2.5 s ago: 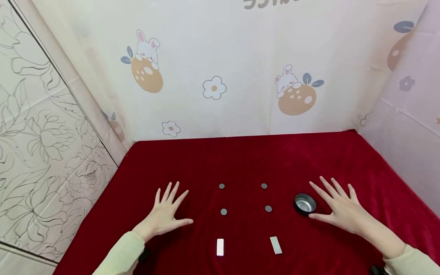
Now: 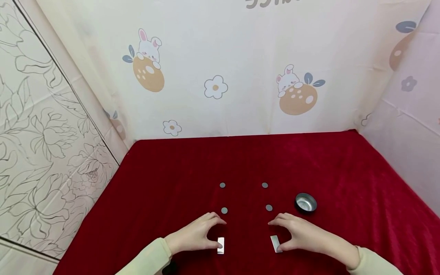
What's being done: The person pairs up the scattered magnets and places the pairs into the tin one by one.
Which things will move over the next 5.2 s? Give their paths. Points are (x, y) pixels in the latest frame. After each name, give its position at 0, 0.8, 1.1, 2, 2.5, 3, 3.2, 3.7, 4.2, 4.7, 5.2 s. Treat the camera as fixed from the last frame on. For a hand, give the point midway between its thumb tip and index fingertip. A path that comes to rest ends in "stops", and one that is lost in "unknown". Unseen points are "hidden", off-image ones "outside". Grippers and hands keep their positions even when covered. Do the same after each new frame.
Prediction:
silver bar magnet: (221, 245) (221, 246) (221, 246) (231, 242) (238, 241) (241, 241) (243, 242) (246, 242) (247, 242) (249, 241) (253, 228)
silver bar magnet: (276, 244) (276, 244) (276, 244) (268, 242) (263, 241) (258, 241) (257, 241) (253, 242) (253, 243) (255, 244) (260, 230)
left hand: (230, 237) (229, 249) (228, 249) (238, 246) (245, 245) (248, 245) (250, 245) (253, 245) (254, 245) (256, 244) (259, 231)

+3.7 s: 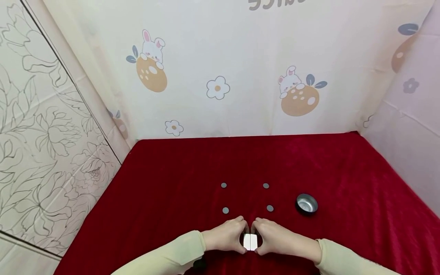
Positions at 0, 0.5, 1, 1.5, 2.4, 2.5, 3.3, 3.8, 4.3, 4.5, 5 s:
silver bar magnet: (247, 242) (248, 242) (250, 241) (254, 228) (276, 213) (278, 211) (291, 202) (295, 201) (300, 202) stops
silver bar magnet: (254, 242) (254, 243) (256, 244) (261, 230) (284, 214) (285, 213) (298, 202) (301, 202) stops
left hand: (254, 245) (255, 245) (257, 244) (260, 231) (283, 214) (284, 212) (298, 203) (302, 203) stops
right hand: (263, 246) (263, 248) (263, 248) (274, 237) (302, 209) (305, 208) (316, 202) (317, 204) (316, 204) stops

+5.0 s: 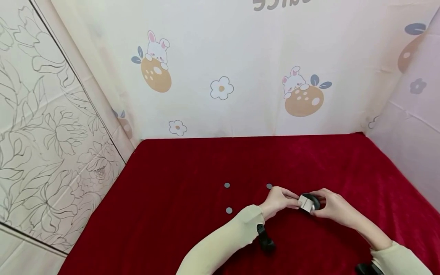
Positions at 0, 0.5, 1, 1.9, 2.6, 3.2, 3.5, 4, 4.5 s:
left hand: (308, 203) (310, 204) (310, 207) (273, 200) (253, 201) (241, 208) (239, 211) stops
right hand: (317, 206) (316, 205) (318, 205) (299, 199) (285, 201) (280, 207) (279, 210) stops

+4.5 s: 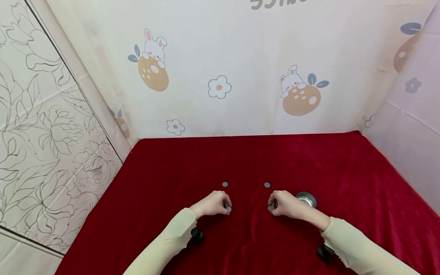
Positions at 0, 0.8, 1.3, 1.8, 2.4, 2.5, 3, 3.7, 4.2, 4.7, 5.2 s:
grey round magnet: (229, 209) (239, 208) (244, 207) (247, 207) (248, 208) (248, 208) (250, 208) (250, 207) (250, 208) (252, 209) (265, 202)
grey round magnet: (271, 208) (262, 208) (258, 208) (254, 207) (253, 208) (253, 208) (254, 209) (254, 209) (254, 209) (256, 211) (269, 204)
left hand: (238, 212) (247, 211) (252, 211) (256, 211) (257, 212) (257, 211) (260, 211) (262, 212) (262, 212) (264, 214) (277, 207)
right hand: (278, 210) (271, 210) (266, 210) (263, 210) (261, 211) (261, 210) (272, 204) (299, 201) (310, 201) (313, 201) (314, 202)

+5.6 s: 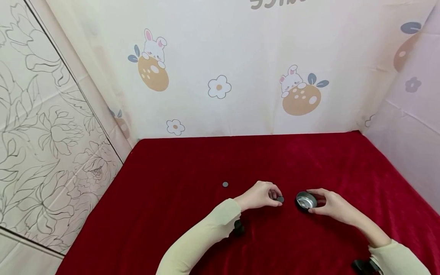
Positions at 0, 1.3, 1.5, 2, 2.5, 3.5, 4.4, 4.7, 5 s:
grey round magnet: (276, 199) (302, 197) (305, 197) (303, 203) hidden hidden hidden hidden hidden
grey round magnet: (280, 199) (306, 197) (309, 198) (307, 205) hidden hidden hidden hidden hidden
left hand: (289, 203) (315, 200) (318, 201) (310, 197) (295, 192) (258, 183) (239, 185) (236, 186) (234, 186)
right hand: (315, 202) (315, 202) (315, 202) (314, 202) (306, 192) (280, 183) (275, 183) stops

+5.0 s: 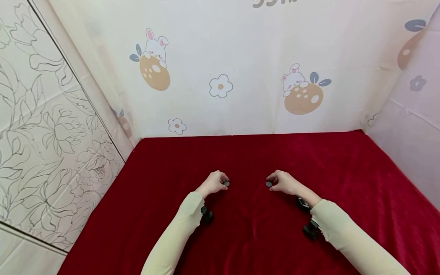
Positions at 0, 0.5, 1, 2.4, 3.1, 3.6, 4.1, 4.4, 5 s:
grey round magnet: (227, 183) (228, 184) (232, 185) (245, 187) (247, 189) (249, 188) stops
grey round magnet: (269, 184) (268, 185) (265, 185) (253, 188) stops
left hand: (235, 186) (236, 185) (240, 186) (254, 190) (256, 190) (261, 190) stops
right hand: (276, 185) (275, 185) (272, 186) (261, 189) (260, 189) (271, 187) (291, 188) (302, 190) (314, 198)

